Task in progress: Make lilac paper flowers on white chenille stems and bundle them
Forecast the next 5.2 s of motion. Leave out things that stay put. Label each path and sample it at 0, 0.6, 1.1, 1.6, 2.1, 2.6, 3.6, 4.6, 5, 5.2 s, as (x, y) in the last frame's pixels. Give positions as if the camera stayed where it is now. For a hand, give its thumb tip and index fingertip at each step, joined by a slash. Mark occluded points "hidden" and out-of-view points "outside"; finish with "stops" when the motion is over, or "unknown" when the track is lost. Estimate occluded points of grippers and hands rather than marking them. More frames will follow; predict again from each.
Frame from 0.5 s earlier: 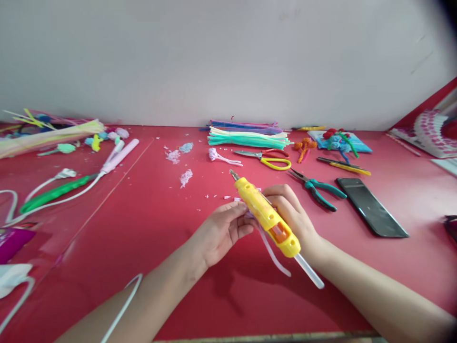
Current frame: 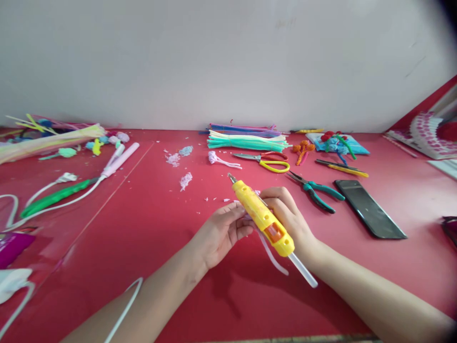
yellow hot glue gun: (262, 216) (297, 175) (291, 170) (292, 177) (286, 189) (300, 173) stops
lilac flower on chenille stem: (248, 217) (255, 210) (252, 199) (255, 206) (248, 199) (248, 185) (291, 170) (309, 170) (304, 168) (277, 163)
left hand: (249, 206)/(251, 209) (253, 210)/(252, 202) (248, 205)/(242, 189) (246, 209)/(245, 195) (243, 202)/(237, 189) (241, 193)/(241, 177) (296, 285)/(296, 245) (280, 229)/(295, 220) (259, 202)/(258, 211) (274, 174)/(273, 177)
right hand: (259, 223)/(258, 213) (279, 184)/(279, 182) (275, 187)/(274, 181) (283, 191)/(286, 191) (283, 193)/(288, 207) (251, 200)/(252, 210) (291, 183)/(288, 198) (312, 181)/(307, 196) (306, 180)/(299, 195) (283, 174)/(280, 193)

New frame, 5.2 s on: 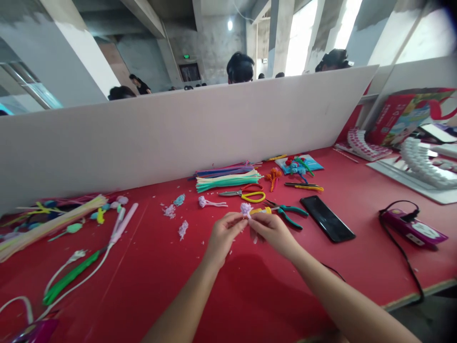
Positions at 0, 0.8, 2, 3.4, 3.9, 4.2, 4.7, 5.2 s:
lilac flower on chenille stem: (246, 210) (225, 203) (227, 208) (213, 195) (229, 209) (237, 218) (222, 210) (222, 201)
teal-handled pliers: (285, 212) (285, 212) (285, 212) (281, 210) (295, 197) (284, 213) (239, 190) (233, 186)
left hand: (244, 219)/(247, 218) (225, 206)/(225, 206) (226, 209)/(226, 212) (220, 199)/(220, 203) (229, 212)/(231, 211) (234, 218)/(240, 217) (222, 215)/(230, 207) (219, 203)/(219, 194)
right hand: (249, 219)/(252, 232) (226, 210)/(233, 221) (225, 214)/(235, 224) (284, 219)/(281, 205) (302, 198)/(291, 205) (286, 233)/(276, 226) (226, 217)/(225, 205) (230, 208)/(225, 200)

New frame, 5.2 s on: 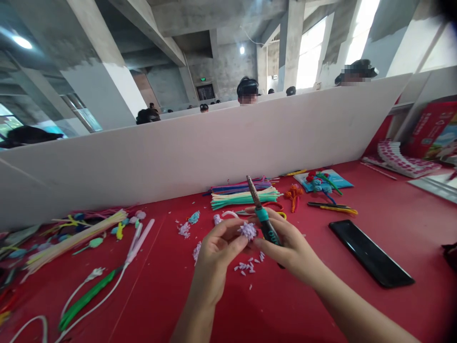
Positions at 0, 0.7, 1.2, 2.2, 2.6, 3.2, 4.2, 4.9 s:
lilac flower on chenille stem: (248, 232) (214, 232) (224, 238) (227, 236) (228, 239) (228, 242) (227, 249) (223, 244)
teal-handled pliers: (263, 217) (278, 248) (288, 259) (290, 252) (292, 250) (295, 258) (298, 256) (300, 263)
left hand: (245, 235)/(244, 223) (211, 237)/(211, 225) (222, 242)/(222, 231) (226, 239)/(226, 231) (227, 241)/(226, 234) (231, 245)/(228, 232) (229, 250)/(228, 241) (226, 248)/(223, 232)
right hand: (257, 241)/(250, 230) (281, 268)/(279, 270) (293, 276)/(291, 276) (297, 267)/(291, 266) (300, 264)/(294, 264) (301, 270)/(297, 272) (301, 268)/(303, 272) (308, 273)/(303, 276)

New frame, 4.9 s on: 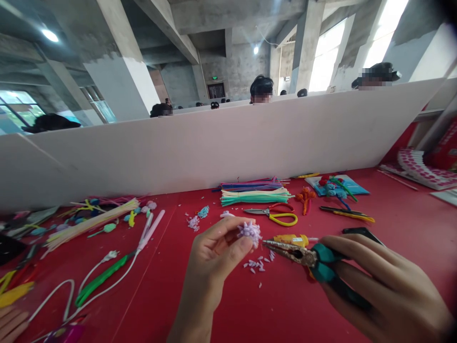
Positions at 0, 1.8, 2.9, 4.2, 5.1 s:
left hand: (252, 238)/(249, 223) (253, 238)/(252, 228) (256, 240)/(253, 229) (246, 237)/(256, 227) (246, 235)/(257, 236)

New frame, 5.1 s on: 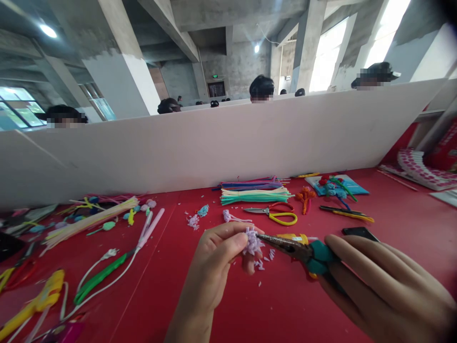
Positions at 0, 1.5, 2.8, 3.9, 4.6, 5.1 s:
lilac flower on chenille stem: (252, 240) (252, 241) (252, 233) (251, 235) (243, 230) (254, 239)
left hand: (247, 234)/(258, 235) (250, 240)/(254, 232) (260, 247)/(243, 229) (255, 239)/(242, 232) (245, 234)/(236, 228) (255, 240)/(255, 229)
right hand: (329, 268)/(323, 268) (339, 271)/(327, 269) (336, 276)/(327, 275) (331, 277)/(324, 275) (330, 271)/(325, 269) (335, 276)/(326, 279)

